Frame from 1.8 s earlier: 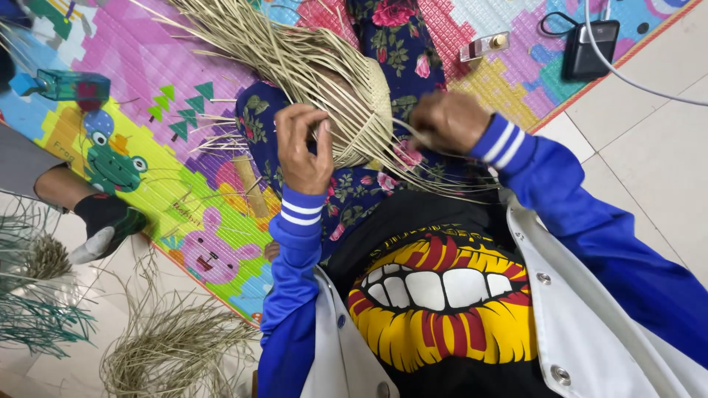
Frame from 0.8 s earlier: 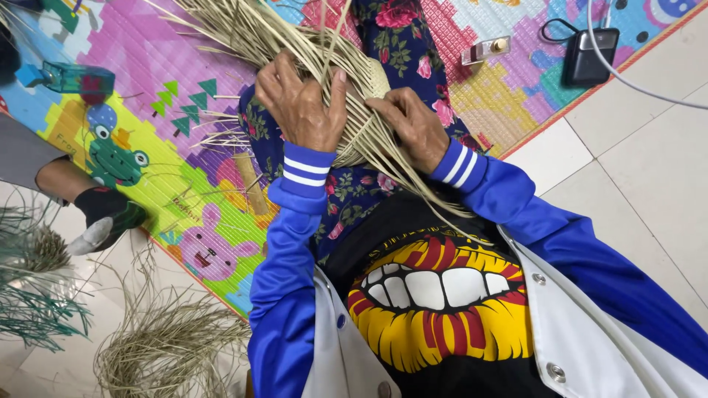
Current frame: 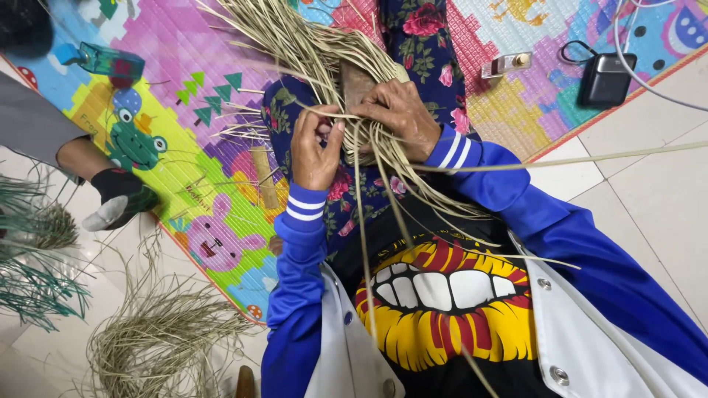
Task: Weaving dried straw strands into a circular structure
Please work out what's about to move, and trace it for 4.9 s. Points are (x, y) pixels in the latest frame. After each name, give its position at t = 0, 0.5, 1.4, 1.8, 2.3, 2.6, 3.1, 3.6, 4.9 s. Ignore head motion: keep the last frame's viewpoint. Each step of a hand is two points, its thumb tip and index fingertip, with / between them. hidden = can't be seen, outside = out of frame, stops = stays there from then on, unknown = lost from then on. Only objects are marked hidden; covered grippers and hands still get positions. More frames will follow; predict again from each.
left hand: (341, 124)/(337, 108) (342, 93)/(339, 93) (347, 114)/(310, 77) (362, 134)/(334, 98) (368, 138)/(333, 87) (371, 134)/(338, 88) (372, 139)/(353, 91) (367, 137)/(356, 105) (365, 137)/(362, 125)
right hand: (358, 150)/(351, 109) (374, 117)/(365, 117) (369, 125)/(368, 120) (367, 136)/(368, 137) (361, 87)/(361, 83) (358, 112)/(354, 84) (373, 120)/(373, 104) (376, 128)/(368, 129) (367, 131)/(367, 124)

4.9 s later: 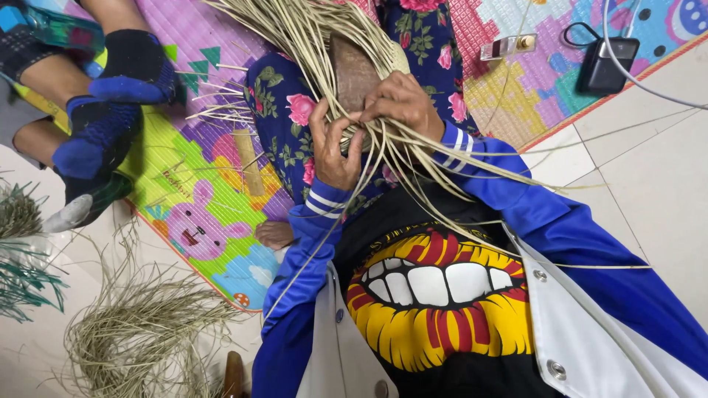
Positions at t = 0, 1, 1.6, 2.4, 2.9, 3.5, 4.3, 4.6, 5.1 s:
left hand: (361, 130)/(359, 116) (364, 127)/(365, 123) (363, 130)/(363, 122) (361, 131)/(349, 110) (359, 129)/(354, 115) (339, 122)/(337, 127) (364, 132)/(364, 123) stops
right hand: (364, 123)/(364, 116) (375, 138)/(374, 134) (380, 134)/(371, 126) (375, 111)/(373, 106) (373, 137)/(370, 127) (375, 139)/(369, 130) (376, 135)/(369, 127) (365, 129)/(365, 118) (383, 147)/(376, 138)

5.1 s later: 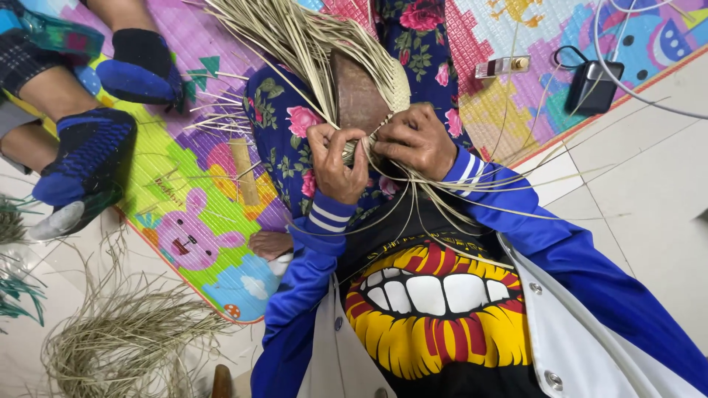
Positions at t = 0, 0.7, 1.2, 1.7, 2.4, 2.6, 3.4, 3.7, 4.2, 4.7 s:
left hand: (363, 136)/(365, 133) (369, 134)/(368, 131) (366, 133)/(356, 123) (367, 135)/(355, 123) (366, 136)/(356, 123) (366, 142)/(358, 125) (371, 135)/(368, 131) (372, 133)/(369, 127) (372, 135)/(369, 126) (374, 136)/(375, 132)
right hand: (381, 154)/(374, 146) (379, 154)/(380, 146) (371, 131)/(375, 124) (377, 148)/(372, 136) (372, 134)/(369, 132) (382, 145)/(368, 131) (379, 145)/(377, 129) (380, 151)/(377, 142) (383, 137)/(386, 133) (380, 142)/(381, 134)

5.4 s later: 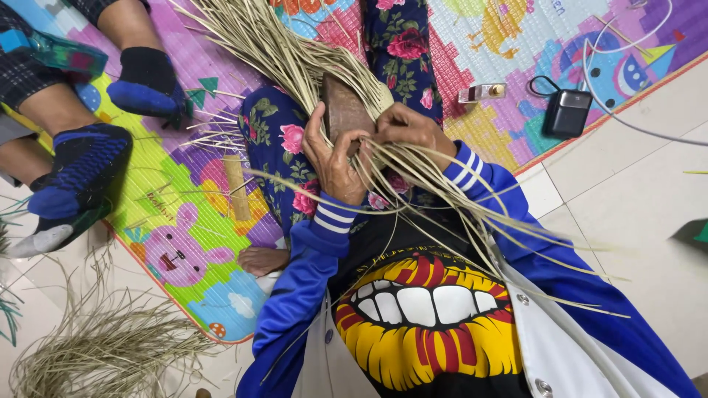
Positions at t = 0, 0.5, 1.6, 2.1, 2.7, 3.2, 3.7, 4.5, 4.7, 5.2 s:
left hand: (369, 142)/(365, 136) (373, 141)/(359, 132) (373, 137)/(362, 126) (381, 137)/(362, 125) (379, 138)/(371, 138) (378, 139)/(365, 131) (379, 136)/(371, 137) (376, 130)/(374, 125) (381, 127)/(376, 118) (351, 105)/(355, 95)
right hand: (377, 150)/(377, 143) (371, 137)/(371, 129) (386, 137)/(383, 128) (375, 135)/(376, 125) (384, 158)/(384, 143) (373, 143)/(375, 128) (384, 150)/(382, 138) (400, 146)/(399, 136) (383, 157)/(384, 136) (445, 230)/(440, 222)

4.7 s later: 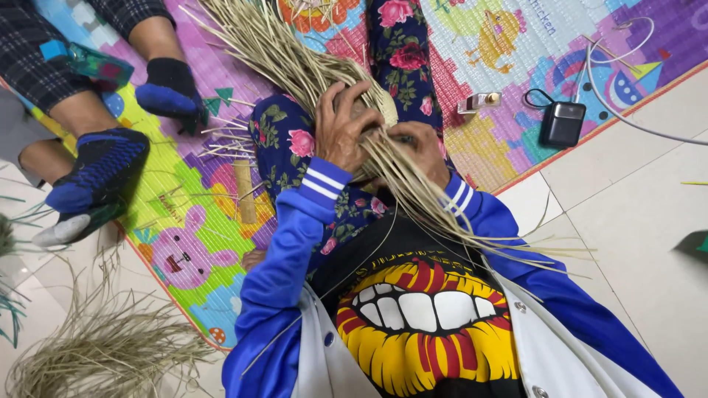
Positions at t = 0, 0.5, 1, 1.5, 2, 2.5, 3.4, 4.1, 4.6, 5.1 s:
partly woven straw basket on a wooden mold: (356, 124) (354, 129) (360, 129) (362, 120) (362, 122) (356, 128) (360, 130) (355, 132) (357, 131) (352, 139)
left hand: (385, 131)/(381, 122) (357, 110)/(361, 99) (329, 83)/(358, 89) (330, 72)/(341, 102) (325, 75)/(334, 99) (330, 74)/(342, 97) (322, 94)/(343, 114) (317, 82)/(343, 97) (316, 62)/(330, 89) (304, 74)/(328, 93)
right hand: (388, 158)/(389, 139) (448, 231)/(442, 223) (488, 214)/(490, 175) (383, 137)/(384, 132) (366, 156)/(382, 132) (359, 164)/(374, 140) (372, 173)/(388, 144) (432, 214)/(431, 217) (390, 139)/(387, 125) (393, 166)/(384, 150)

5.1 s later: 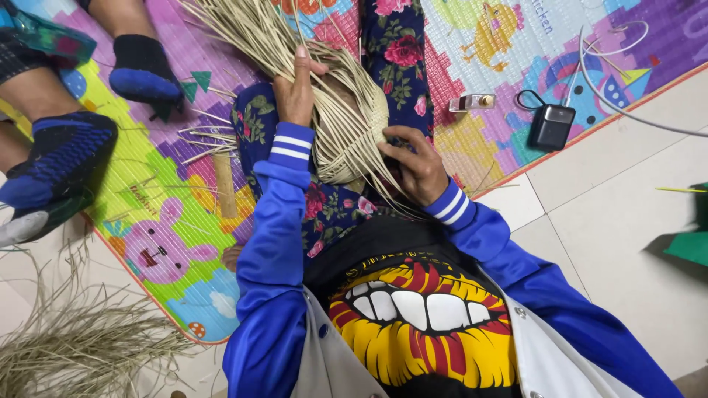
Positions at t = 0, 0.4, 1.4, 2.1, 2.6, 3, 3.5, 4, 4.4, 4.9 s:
partly woven straw basket on a wooden mold: (348, 126) (356, 118) (354, 117) (352, 116) (359, 114) (359, 104) stops
left hand: (299, 50)/(324, 74) (237, 61)/(231, 58) (398, 159)/(395, 160) (402, 160)/(406, 154) (398, 162)/(400, 157) (400, 158)/(402, 147) (403, 155)/(402, 152) (400, 160)/(402, 153) (379, 150)/(393, 138) (387, 145)/(391, 138)
right hand: (390, 157)/(381, 140) (419, 149)/(401, 151) (380, 117)/(383, 117) (372, 124)/(380, 121) (220, 280)/(226, 287) (374, 31)/(370, 15) (386, 118)/(381, 113) (383, 117)/(389, 112) (395, 105)/(386, 106) (383, 117)/(383, 109)

